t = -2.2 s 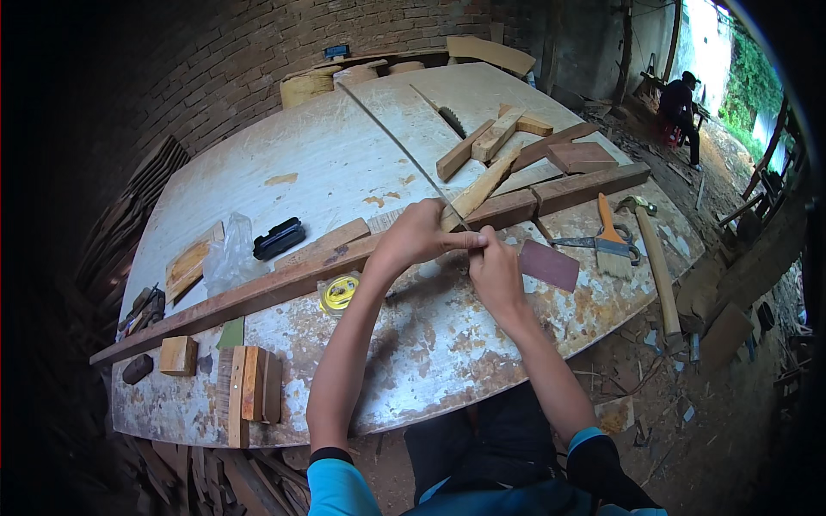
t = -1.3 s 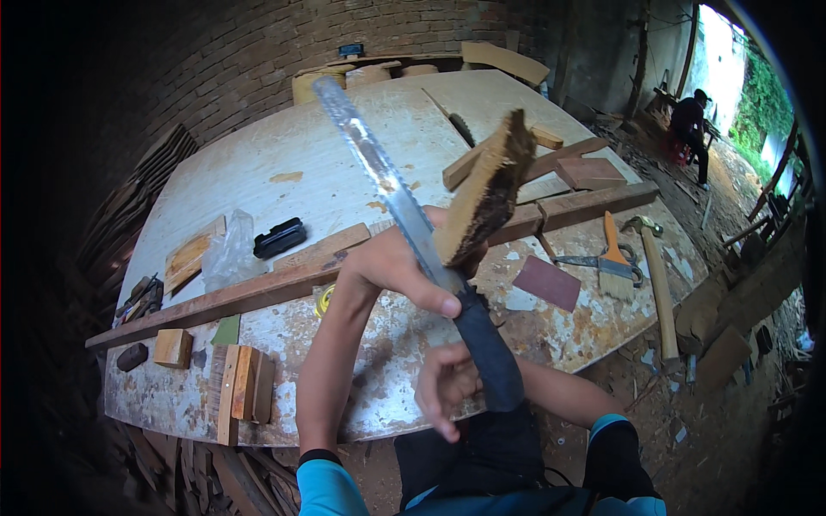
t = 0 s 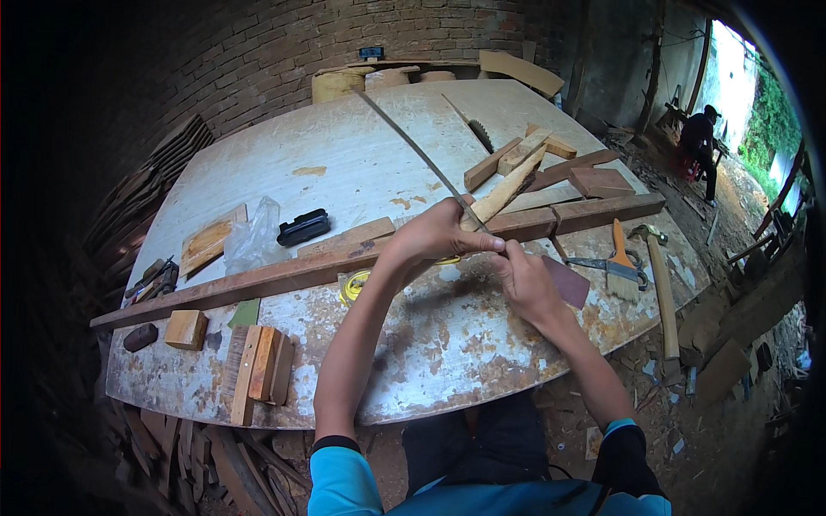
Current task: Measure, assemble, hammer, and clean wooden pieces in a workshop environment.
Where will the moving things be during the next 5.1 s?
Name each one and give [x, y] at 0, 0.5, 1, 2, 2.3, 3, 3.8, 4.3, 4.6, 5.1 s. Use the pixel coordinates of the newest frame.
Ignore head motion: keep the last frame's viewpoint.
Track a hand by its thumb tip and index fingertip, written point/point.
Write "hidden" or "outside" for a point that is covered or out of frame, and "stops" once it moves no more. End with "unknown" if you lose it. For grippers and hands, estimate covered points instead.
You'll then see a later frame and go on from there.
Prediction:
hand saw with black handle: [441, 178] [480, 145] [498, 185] [506, 190] [471, 173] [438, 206] [447, 221] [454, 219] [507, 320] [510, 253]
pale wood strip with bark edge: [475, 214] [466, 200] [485, 208] [473, 222] [448, 218] [422, 231] [423, 236] [429, 233] [421, 232] [417, 240]
left hand: [506, 246]/[484, 211] [494, 217]/[457, 199] [362, 188]/[388, 206] [471, 257]/[454, 236] [446, 248]/[431, 225] [452, 252]/[424, 234] [450, 260]/[420, 240] [456, 254]/[429, 236] [450, 258]/[422, 240] [438, 238]/[419, 228]
right hand: [497, 253]/[505, 259] [515, 205]/[517, 210] [523, 235]/[520, 267] [516, 231]/[520, 255] [490, 238]/[495, 241] [459, 255]/[466, 251] [475, 294]/[478, 287] [472, 266]/[477, 269] [533, 383]/[537, 380] [527, 331]/[531, 316]

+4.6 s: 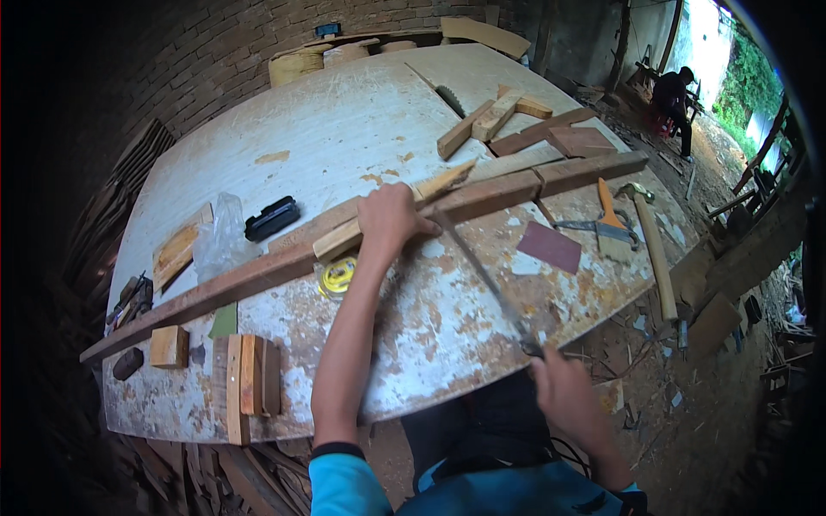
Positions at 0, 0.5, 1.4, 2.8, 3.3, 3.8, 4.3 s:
hand saw with black handle: [498, 294] [494, 223] [470, 214] [450, 244] [426, 186] [422, 185] [420, 182]
left hand: [430, 232]/[398, 217] [415, 214]/[393, 205] [428, 217]/[394, 209] [430, 225]/[401, 209] [433, 224]/[409, 209] [433, 223]/[405, 210] [432, 223]/[404, 201]
right hand: [532, 359]/[536, 355] [521, 305]/[524, 288] [491, 277]/[486, 276] [482, 300]/[465, 244] [460, 265]/[450, 212] [457, 255]/[447, 208] [456, 259]/[446, 208]

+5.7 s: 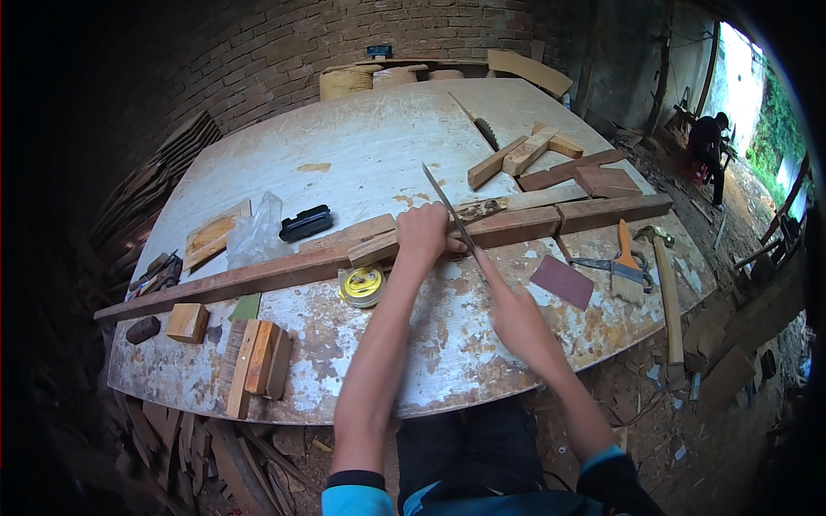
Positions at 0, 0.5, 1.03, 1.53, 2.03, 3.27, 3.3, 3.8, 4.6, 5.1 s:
hand saw with black handle: [467, 239] [459, 216] [460, 229] [479, 261] [453, 195] [526, 299] stops
pale wood strip with bark edge: [427, 228] [431, 235] [431, 234] [433, 236] [437, 231] [456, 199] [455, 194] [448, 189] [396, 198] [401, 197]
paintbrush with orange handle: [626, 261] [626, 261] [626, 261] [626, 261] [626, 261] [627, 257] [630, 250] [541, 112] [445, 199] [457, 183]
left hand: [459, 249]/[436, 223] [465, 253]/[444, 228] [458, 251]/[438, 226] [462, 253]/[441, 228] [470, 250]/[446, 224] [462, 177]/[454, 176] [464, 177]/[455, 174] [446, 161]/[442, 144] [379, 144]/[371, 135] [392, 138]/[389, 146]
right hand: [501, 300]/[491, 252] [495, 274]/[484, 230] [494, 298]/[486, 251] [517, 321]/[510, 274] [495, 268]/[482, 219] [611, 273]/[640, 256] [615, 268]/[644, 253] [532, 101]/[523, 100] [432, 212]/[411, 201] [451, 207]/[434, 197]

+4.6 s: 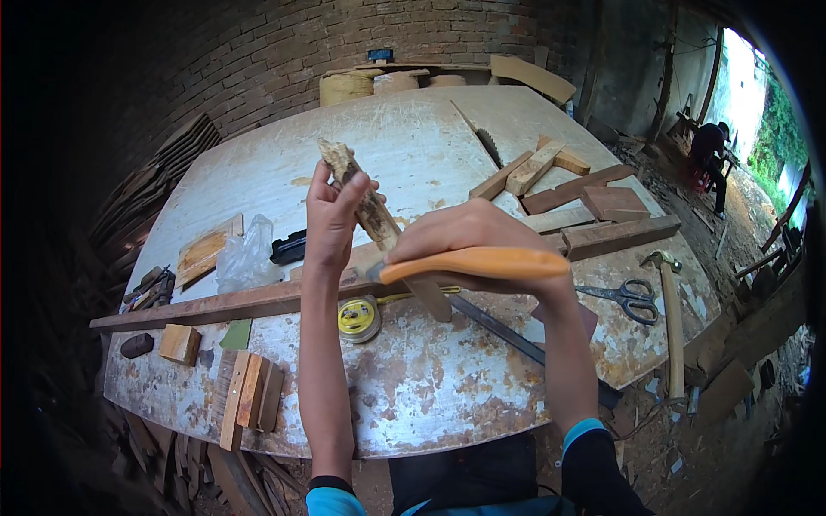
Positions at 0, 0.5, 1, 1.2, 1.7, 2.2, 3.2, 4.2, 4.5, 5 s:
pale wood strip with bark edge: [385, 232] [389, 234] [406, 227] [395, 228] [406, 230] [418, 193] [442, 231] [400, 261] [392, 257] [379, 245]
paintbrush with orange handle: [432, 264] [447, 247] [471, 167] [479, 227] [475, 222] [483, 258] [576, 230] [462, 269] [444, 265] [441, 299]
left hand: [364, 172]/[357, 159] [379, 167]/[376, 174] [361, 164]/[400, 179] [346, 164]/[409, 178] [348, 157]/[402, 152] [379, 164]/[425, 163] [429, 180]/[436, 133] [331, 146]/[360, 168] [313, 142]/[333, 160] [311, 144]/[334, 157]
right hand: [421, 260]/[397, 248] [442, 257]/[423, 242] [451, 181]/[439, 153] [443, 231]/[417, 184] [432, 205]/[421, 152] [426, 228]/[413, 175] [550, 168]/[552, 162] [422, 305]/[425, 268] [431, 303]/[426, 273] [434, 293]/[413, 285]

